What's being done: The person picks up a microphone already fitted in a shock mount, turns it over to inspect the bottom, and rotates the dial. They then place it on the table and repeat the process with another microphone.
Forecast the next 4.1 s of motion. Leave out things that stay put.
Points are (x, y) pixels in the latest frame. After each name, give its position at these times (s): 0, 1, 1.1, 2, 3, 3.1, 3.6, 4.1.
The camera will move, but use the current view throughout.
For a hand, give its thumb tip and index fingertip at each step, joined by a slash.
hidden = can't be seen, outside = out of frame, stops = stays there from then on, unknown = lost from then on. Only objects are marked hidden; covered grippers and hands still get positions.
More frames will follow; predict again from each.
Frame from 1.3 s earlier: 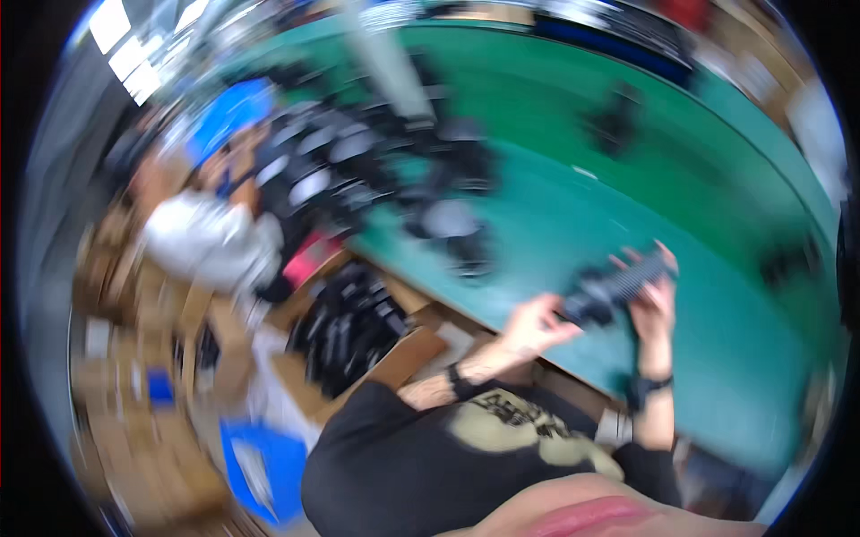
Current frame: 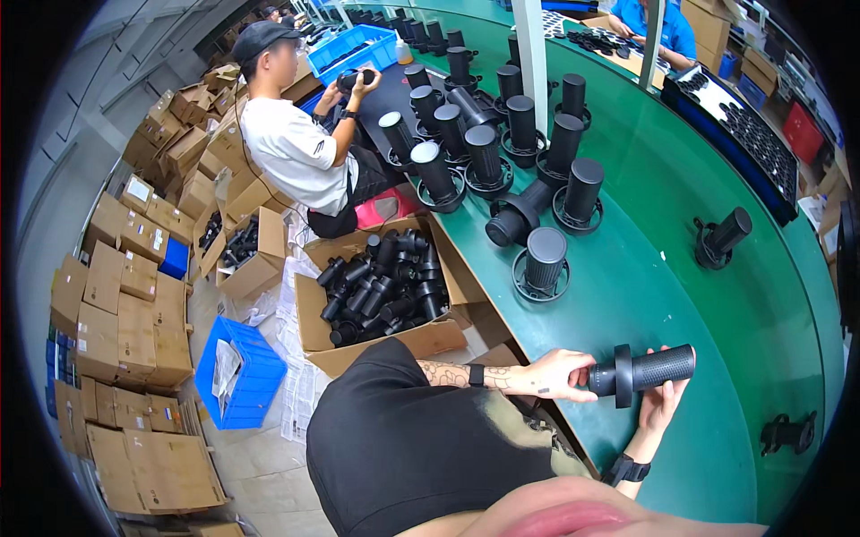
black microphone in shock mount: (637, 372) (637, 371) (637, 371) (686, 376) (765, 330) (769, 333) (768, 356) (759, 379)
left hand: (588, 401)/(592, 371) (590, 402)/(588, 374) (590, 401)/(589, 373) (623, 400)/(627, 379) (710, 373)/(717, 349) (712, 376)/(721, 350) (708, 391)/(724, 362) (699, 402)/(721, 374)
right hand: (669, 385)/(688, 346) (669, 381)/(688, 346) (669, 381)/(687, 346) (719, 405)/(763, 353) (785, 338)/(794, 293) (791, 337)/(794, 287) (798, 344)/(800, 293) (795, 387)/(794, 290)

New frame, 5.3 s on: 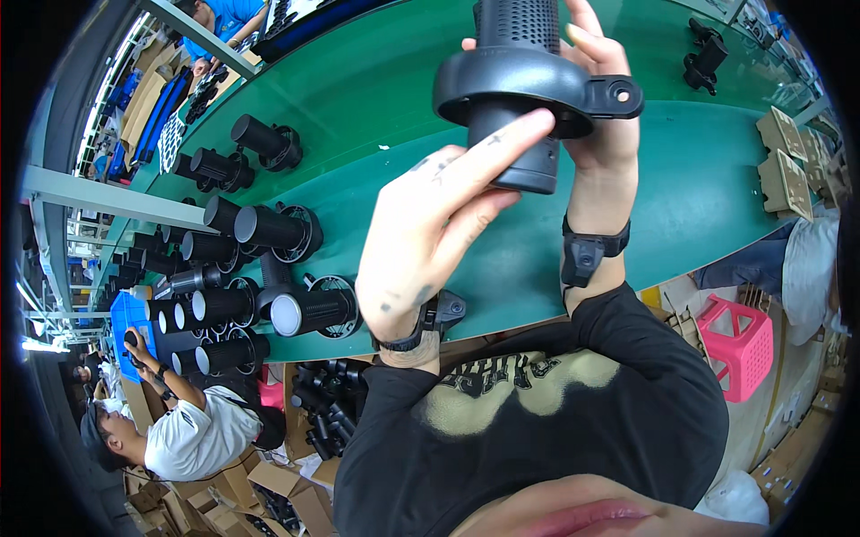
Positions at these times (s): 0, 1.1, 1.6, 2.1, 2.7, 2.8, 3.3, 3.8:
black microphone in shock mount: (516, 83) (524, 78) (516, 74) (524, 83) (533, 95) (533, 94) (536, 98) (553, 99)
left hand: (507, 198)/(509, 99) (453, 159)/(443, 59) (400, 139)/(420, 53) (418, 152)/(418, 58) (430, 182)/(430, 59) (425, 179)/(430, 59) (419, 173)/(428, 64) (459, 196)/(471, 83)
right hand: (552, 19)/outside (640, 14)/outside (672, 57)/outside (655, 34)/outside unknown

